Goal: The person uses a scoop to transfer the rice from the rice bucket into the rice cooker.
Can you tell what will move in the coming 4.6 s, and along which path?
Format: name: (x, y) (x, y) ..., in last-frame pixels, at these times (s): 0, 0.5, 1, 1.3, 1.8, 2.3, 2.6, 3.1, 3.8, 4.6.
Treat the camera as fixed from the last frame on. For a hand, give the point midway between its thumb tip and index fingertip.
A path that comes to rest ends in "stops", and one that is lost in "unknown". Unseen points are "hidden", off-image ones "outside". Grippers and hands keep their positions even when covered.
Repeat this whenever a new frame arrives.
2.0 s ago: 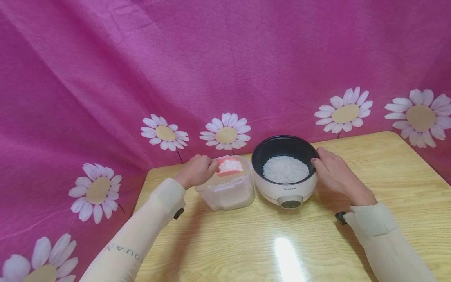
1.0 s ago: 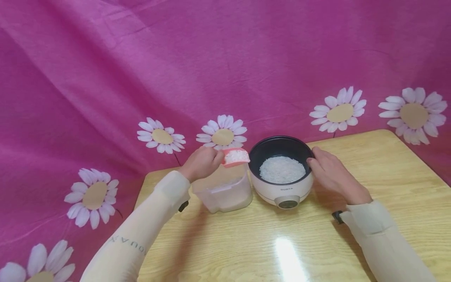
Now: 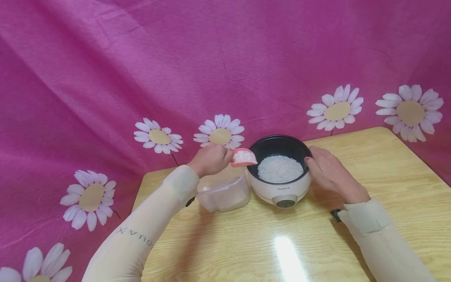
pink plastic rice scoop: (242, 158) (244, 159) (244, 158) (246, 158) (246, 155) (232, 151) (219, 157) (211, 167) (212, 180) (212, 184)
left hand: (231, 157) (232, 157) (233, 155) (236, 154) (237, 149) (222, 151) (210, 156) (202, 166) (207, 176) (208, 178)

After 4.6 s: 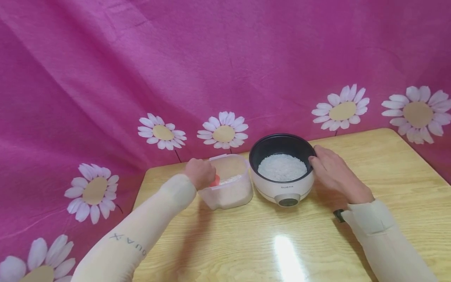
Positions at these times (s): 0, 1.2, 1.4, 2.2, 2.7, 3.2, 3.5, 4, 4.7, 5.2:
pink plastic rice scoop: (215, 181) hidden hidden (225, 186) (227, 184) (231, 181) (233, 179) (234, 178) (234, 173) (233, 170)
left hand: (211, 176) (216, 181) (218, 182) (224, 183) (224, 181) (227, 179) (228, 178) (230, 176) (231, 171) (227, 170)

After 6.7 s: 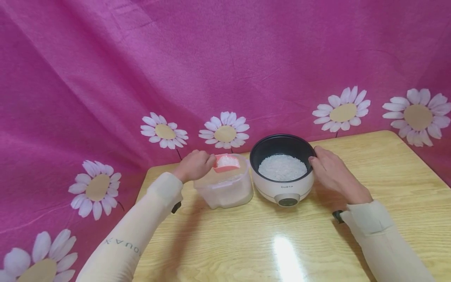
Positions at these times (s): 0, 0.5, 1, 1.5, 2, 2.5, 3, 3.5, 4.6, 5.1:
pink plastic rice scoop: (225, 164) (229, 157) (238, 151) (250, 148) (261, 149) (265, 151) (266, 149) (264, 147) (236, 145) (227, 148)
left hand: (218, 161) (217, 157) (226, 150) (237, 146) (247, 147) (253, 148) (255, 147) (253, 148) (224, 146) (215, 149)

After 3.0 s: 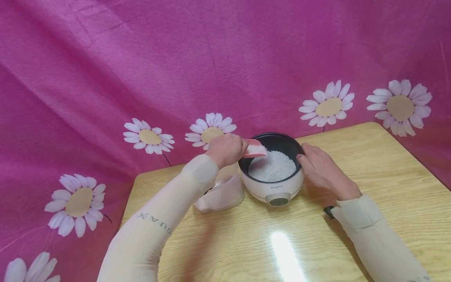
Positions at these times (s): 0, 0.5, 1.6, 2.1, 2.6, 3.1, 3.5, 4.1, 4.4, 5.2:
pink plastic rice scoop: (254, 149) (252, 147) (222, 147) (213, 151) (205, 160) (203, 170) (201, 178) (201, 181) (203, 185) hidden
left hand: (243, 148) (241, 149) (210, 149) (202, 153) (193, 162) (192, 172) (195, 176) (197, 178) (202, 180) (204, 181)

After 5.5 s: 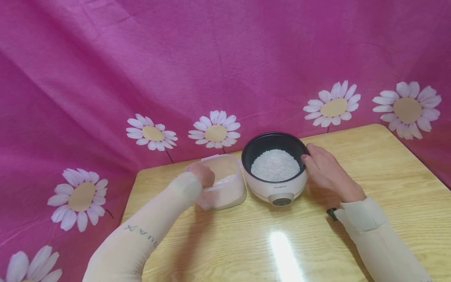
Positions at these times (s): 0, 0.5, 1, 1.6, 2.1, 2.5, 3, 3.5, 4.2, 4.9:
pink plastic rice scoop: hidden hidden hidden (221, 185) (224, 181) (227, 179) (227, 175) (226, 171) (222, 169) (216, 164)
left hand: (210, 182) (214, 185) (217, 184) (219, 183) (220, 180) (223, 180) (222, 174) (220, 170) (211, 169) (206, 165)

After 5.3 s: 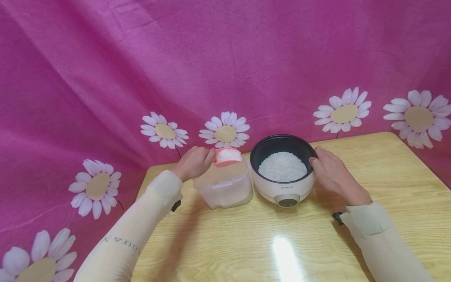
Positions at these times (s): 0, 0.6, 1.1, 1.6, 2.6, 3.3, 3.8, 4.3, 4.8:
pink plastic rice scoop: (226, 157) (242, 154) (254, 152) (261, 153) (273, 155) (274, 151) (272, 149) (262, 146) (246, 144)
left hand: (214, 157) (230, 154) (241, 151) (250, 152) (264, 153) (263, 149) (259, 147) (247, 145) (234, 144)

